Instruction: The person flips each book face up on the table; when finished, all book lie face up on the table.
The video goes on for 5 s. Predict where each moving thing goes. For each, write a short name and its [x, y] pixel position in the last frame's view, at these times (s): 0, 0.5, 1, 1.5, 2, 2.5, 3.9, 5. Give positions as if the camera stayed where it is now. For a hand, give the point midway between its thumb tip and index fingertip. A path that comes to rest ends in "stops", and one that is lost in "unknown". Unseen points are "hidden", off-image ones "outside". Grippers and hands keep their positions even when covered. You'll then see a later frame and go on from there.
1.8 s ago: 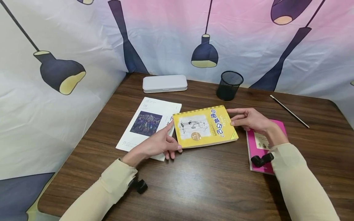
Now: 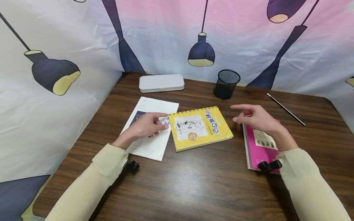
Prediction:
yellow cartoon book: [200, 128] [200, 128] [200, 128] [200, 128] [200, 128] [198, 129] [200, 136] [200, 134]
left hand: [163, 121] [165, 117] [166, 117] [167, 117] [167, 118] [165, 124] [172, 137] [176, 141]
right hand: [228, 114] [229, 127] [227, 133] [226, 134] [226, 134] [225, 131] [224, 123] [218, 121]

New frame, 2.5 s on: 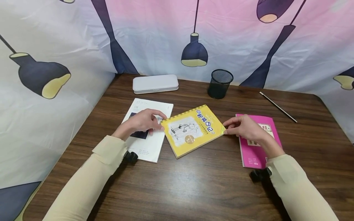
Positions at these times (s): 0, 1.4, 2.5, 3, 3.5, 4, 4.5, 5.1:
left hand: [160, 125] [167, 138] [171, 142] [174, 142] stops
right hand: [220, 130] [219, 122] [212, 121] stops

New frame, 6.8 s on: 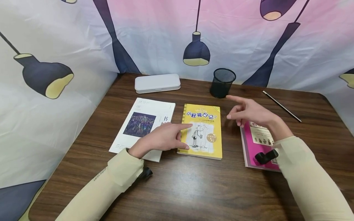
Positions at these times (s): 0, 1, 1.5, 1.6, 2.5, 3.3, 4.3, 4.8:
pink illustrated book: [263, 141] [263, 141] [263, 141] [263, 141] [265, 141] [266, 141] [268, 140] [270, 141]
left hand: [186, 137] [224, 148] [242, 150] [245, 151] [246, 154] [244, 157] [241, 159] [240, 157]
right hand: [223, 106] [270, 113] [276, 119] [276, 120] [274, 120] [273, 120] [284, 117] [285, 117]

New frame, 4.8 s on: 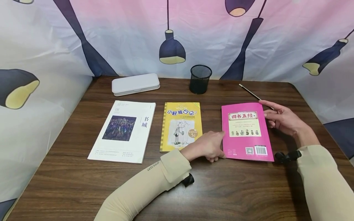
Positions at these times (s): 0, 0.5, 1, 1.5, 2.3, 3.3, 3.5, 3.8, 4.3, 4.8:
pink illustrated book: [246, 130] [246, 129] [244, 126] [243, 124] [244, 116] [238, 111] [238, 112] [236, 112] [233, 115] [229, 118]
left hand: [221, 149] [221, 145] [223, 143] [224, 144] [225, 139] [216, 120] [212, 116] [210, 115] [206, 117] [202, 122]

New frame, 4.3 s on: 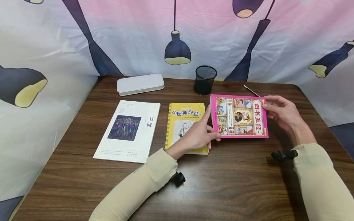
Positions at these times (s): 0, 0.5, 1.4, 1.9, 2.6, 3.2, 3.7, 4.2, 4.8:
pink illustrated book: [239, 117] [234, 119] [232, 123] [231, 125] [231, 127] stops
left hand: [212, 118] [207, 123] [204, 129] [203, 130] [205, 132] [195, 123] [197, 116] [198, 115] [197, 119]
right hand: [260, 101] [252, 106] [248, 111] [247, 112] [244, 114] [247, 117] [252, 127] [254, 133] [255, 133]

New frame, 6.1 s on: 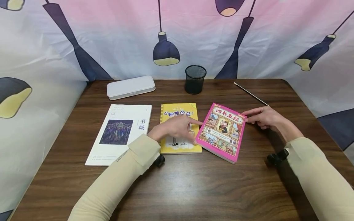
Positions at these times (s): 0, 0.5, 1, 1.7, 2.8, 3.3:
pink illustrated book: [221, 131] [222, 130] [224, 129] [226, 127] stops
left hand: [196, 134] [199, 135] [202, 136] [206, 144] [210, 140] [211, 137]
right hand: [238, 118] [236, 113] [236, 110] stops

